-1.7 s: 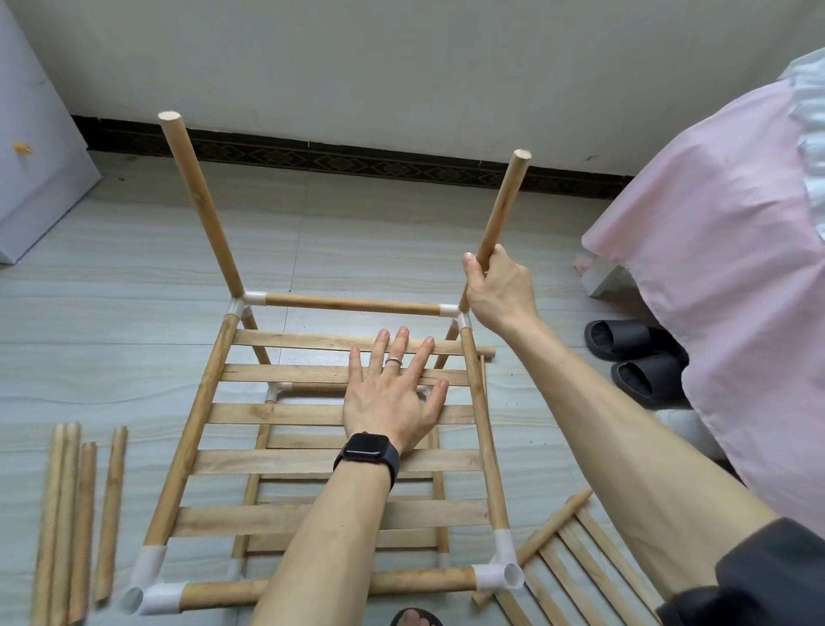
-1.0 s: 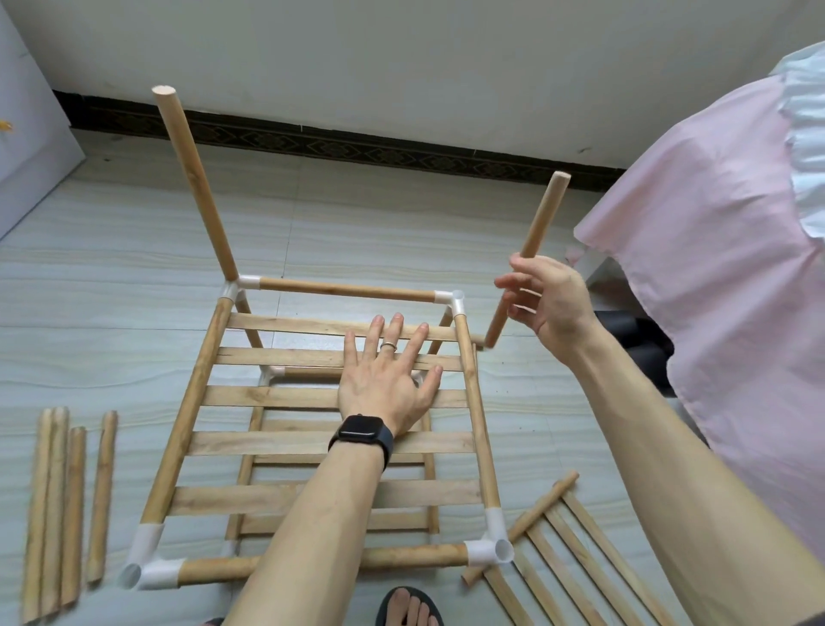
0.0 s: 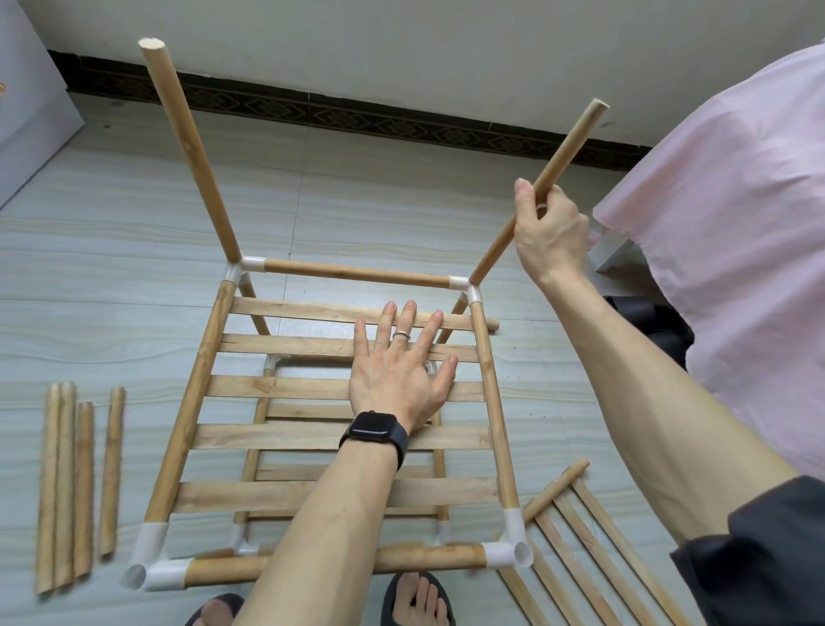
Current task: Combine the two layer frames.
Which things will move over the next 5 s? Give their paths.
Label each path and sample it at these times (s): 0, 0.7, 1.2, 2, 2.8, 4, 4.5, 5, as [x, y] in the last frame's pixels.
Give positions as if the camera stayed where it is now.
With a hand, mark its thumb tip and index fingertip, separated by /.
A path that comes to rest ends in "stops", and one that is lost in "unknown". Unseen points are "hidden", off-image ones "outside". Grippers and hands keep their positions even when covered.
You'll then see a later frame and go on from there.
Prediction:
short wooden rod: [538, 192] [519, 195] [511, 214] [512, 197] stops
short wooden rod: [112, 472] [112, 472] [112, 472] [112, 472] [110, 450] [341, 341] [740, 462] [676, 448]
left hand: [451, 352]/[437, 305] [449, 358]/[437, 308] [443, 365]/[433, 316] [226, 417]/[219, 354] [131, 489]/[125, 468] [266, 367]/[313, 335] [486, 445]/[482, 386] [468, 438]/[473, 382]
right hand: [526, 177]/[521, 211] [480, 208]/[499, 225] [477, 207]/[489, 233] [246, 465]/[264, 384] [262, 376]/[270, 327] [355, 314]/[366, 278] [671, 399]/[682, 464] [585, 411]/[611, 469]

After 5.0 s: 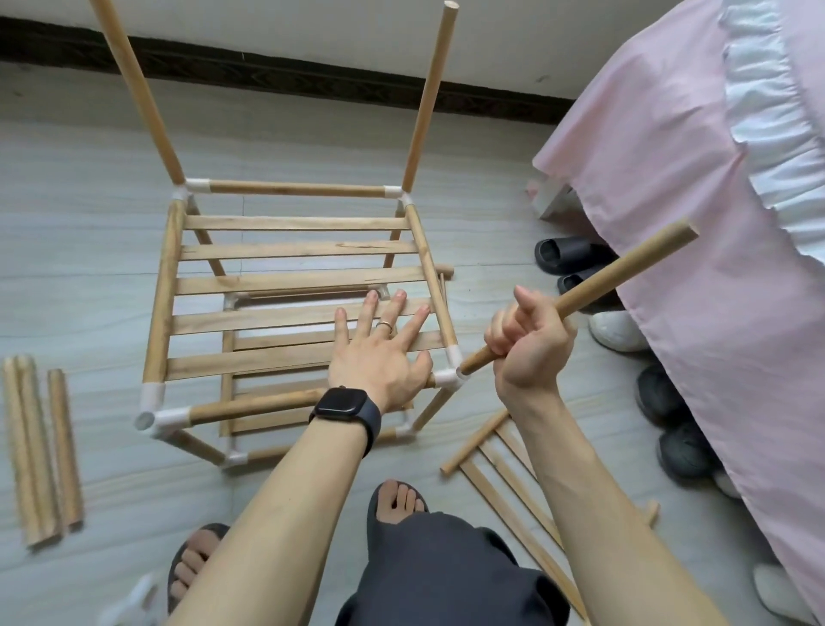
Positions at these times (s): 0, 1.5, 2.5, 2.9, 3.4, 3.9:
short wooden rod: [577, 298] [539, 306] [509, 307] [501, 310] stops
left hand: [425, 343]/[425, 297] [414, 350]/[423, 297] [413, 355]/[425, 303] [249, 307]/[256, 272] [80, 400]/[57, 373] [71, 493]/[87, 472]
right hand: [513, 290]/[535, 330] [478, 299]/[510, 331] [458, 331]/[479, 363] [414, 403]/[433, 404] [104, 316]/[122, 264] [147, 329]/[146, 300]

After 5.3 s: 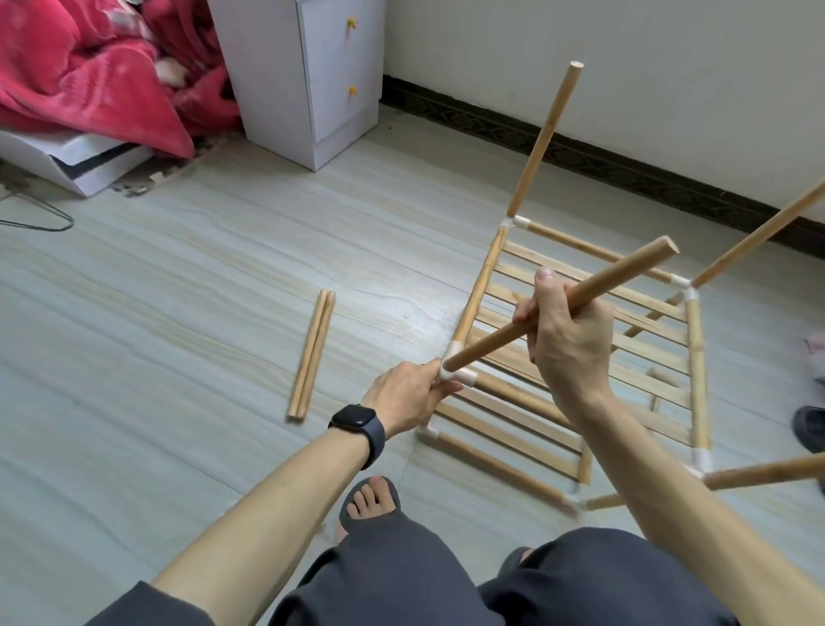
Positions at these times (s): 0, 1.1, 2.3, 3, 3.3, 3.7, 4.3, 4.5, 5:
short wooden rod: [561, 305] [513, 297] [515, 330] [507, 316] [510, 306] [505, 306] [529, 315] [529, 311] [494, 239]
left hand: [458, 378]/[444, 377] [532, 183]/[547, 277] [547, 210]/[525, 285] [541, 208]/[513, 285] [537, 211]/[527, 273] [542, 227]/[517, 269] [571, 199]/[528, 288] [554, 207]/[520, 287] [512, 181]/[499, 224]
right hand: [543, 269]/[519, 309] [456, 402]/[492, 347] [464, 378]/[480, 383] [464, 380]/[477, 379] [459, 378]/[473, 380] [466, 373]/[472, 374] [505, 382]/[519, 394] [498, 378]/[523, 402] [499, 340]/[517, 346]

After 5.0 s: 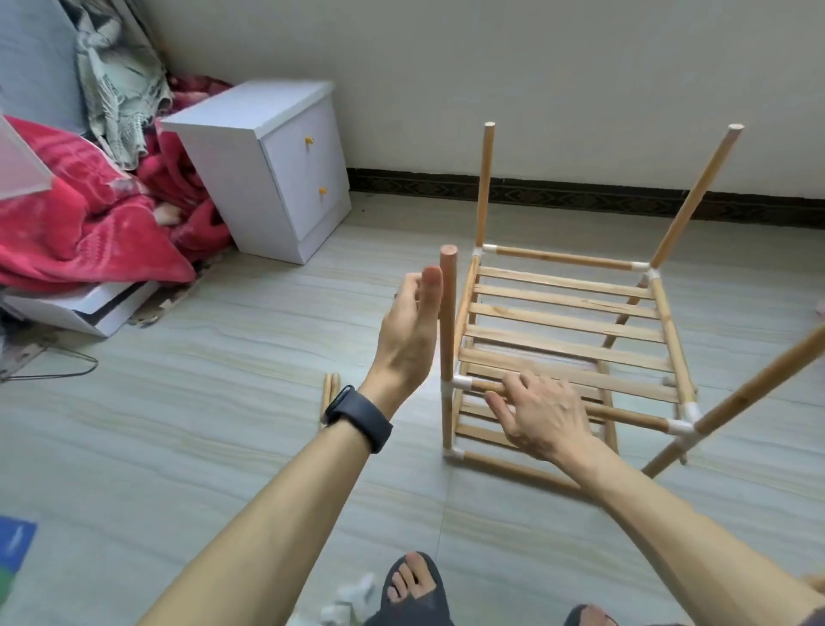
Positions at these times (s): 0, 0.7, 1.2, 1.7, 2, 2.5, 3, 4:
white plastic corner connector: hidden [354, 587] [385, 411] [446, 187] [474, 189] [452, 222] [452, 232] [449, 235]
left hand: [435, 269]/[447, 296] [364, 595]/[364, 566] [384, 391]/[388, 389] [428, 152]/[440, 136] [430, 215]/[416, 190] [433, 245]/[427, 210] [439, 225]/[436, 199] [431, 213]/[438, 204]
right hand: [487, 393]/[508, 393] [468, 438]/[469, 366] [479, 409]/[464, 364] [473, 148]/[447, 180] [495, 183]/[489, 172] [463, 217]/[453, 198] [459, 223]/[463, 204] [473, 231]/[462, 230]

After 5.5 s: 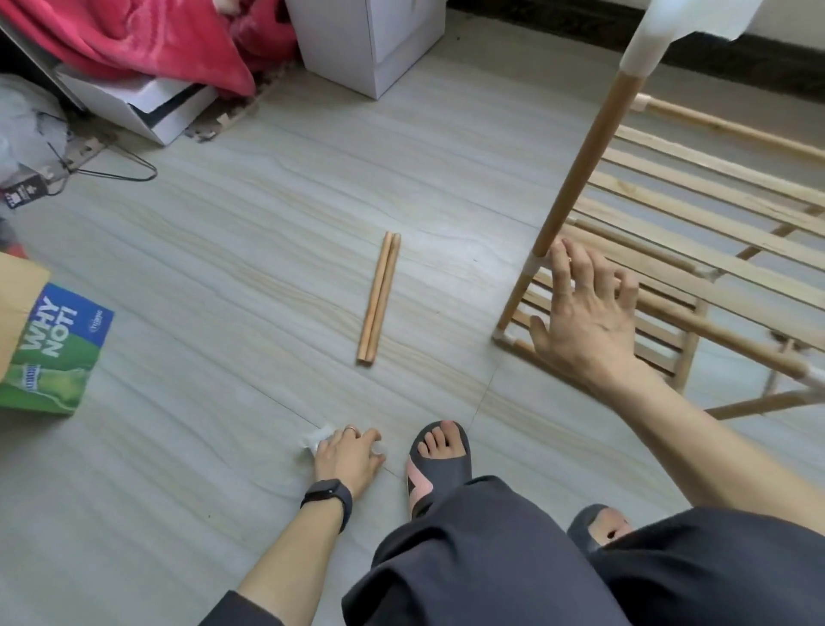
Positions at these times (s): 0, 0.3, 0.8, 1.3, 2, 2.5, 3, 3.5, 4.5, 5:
white plastic corner connector: [366, 447] [410, 374] outside outside hidden hidden hidden outside outside outside
left hand: [380, 448]/[376, 435] [425, 375]/[419, 368] [756, 138]/[744, 168] outside outside outside outside [777, 346]/[786, 287] [769, 341]/[762, 294] [792, 292]/[786, 245]
right hand: [532, 318]/[562, 240] [526, 315]/[557, 237] [822, 173]/[786, 142] outside outside outside outside outside outside outside

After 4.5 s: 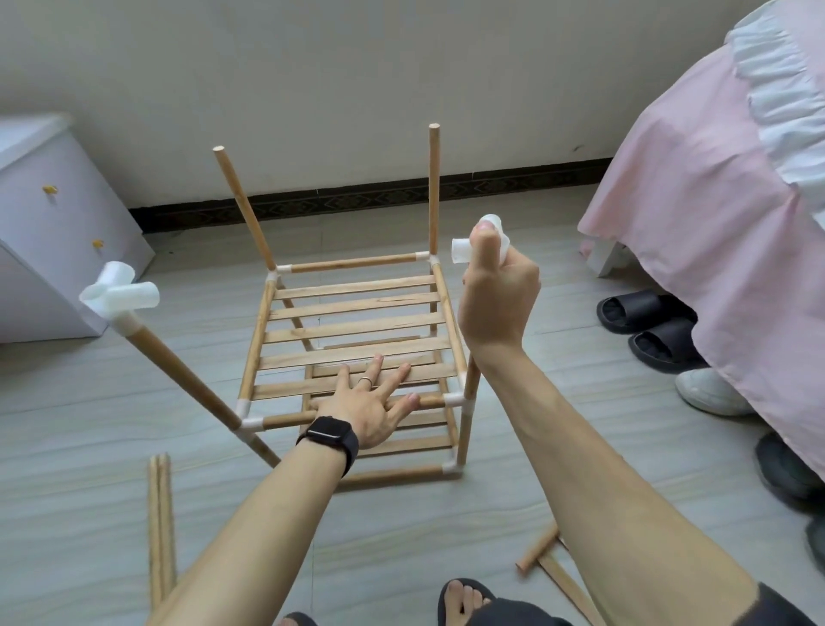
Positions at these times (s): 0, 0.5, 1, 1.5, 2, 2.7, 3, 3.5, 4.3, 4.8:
wooden slatted rack frame: [355, 355] [355, 355] [352, 371] [353, 373] [366, 355] [371, 363] [365, 368] [366, 363] [345, 369] [345, 369]
short wooden rod: [476, 355] [476, 355] [487, 359] [481, 345] [493, 288] [437, 193] stops
short wooden rod: [183, 377] [183, 377] [183, 377] [178, 415] [240, 407] [465, 407] [512, 357] [515, 330] hidden hidden
white plastic corner connector: [116, 296] [116, 296] [120, 312] [125, 329] [221, 308] [533, 242] stops
white plastic corner connector: [483, 244] [473, 249] [479, 244] [474, 246] [498, 194] [434, 120] stops
white plastic corner connector: hidden hidden hidden hidden hidden hidden hidden hidden outside [156, 624]
left hand: [416, 396]/[406, 362] [378, 374]/[373, 340] [183, 303]/[171, 266] [100, 292]/[126, 293] [190, 265]/[214, 273] [167, 230]/[157, 238] [181, 288]/[194, 329] [209, 327]/[197, 316] outside [167, 613]/[157, 610]
right hand: [488, 226]/[469, 279] [483, 230]/[469, 287] [479, 229]/[461, 282] [476, 233]/[457, 259] [506, 179]/[515, 213] [490, 316]/[452, 388] [563, 231]/[510, 312] [514, 284]/[511, 321] [278, 478]/[290, 411] [281, 492]/[278, 419]

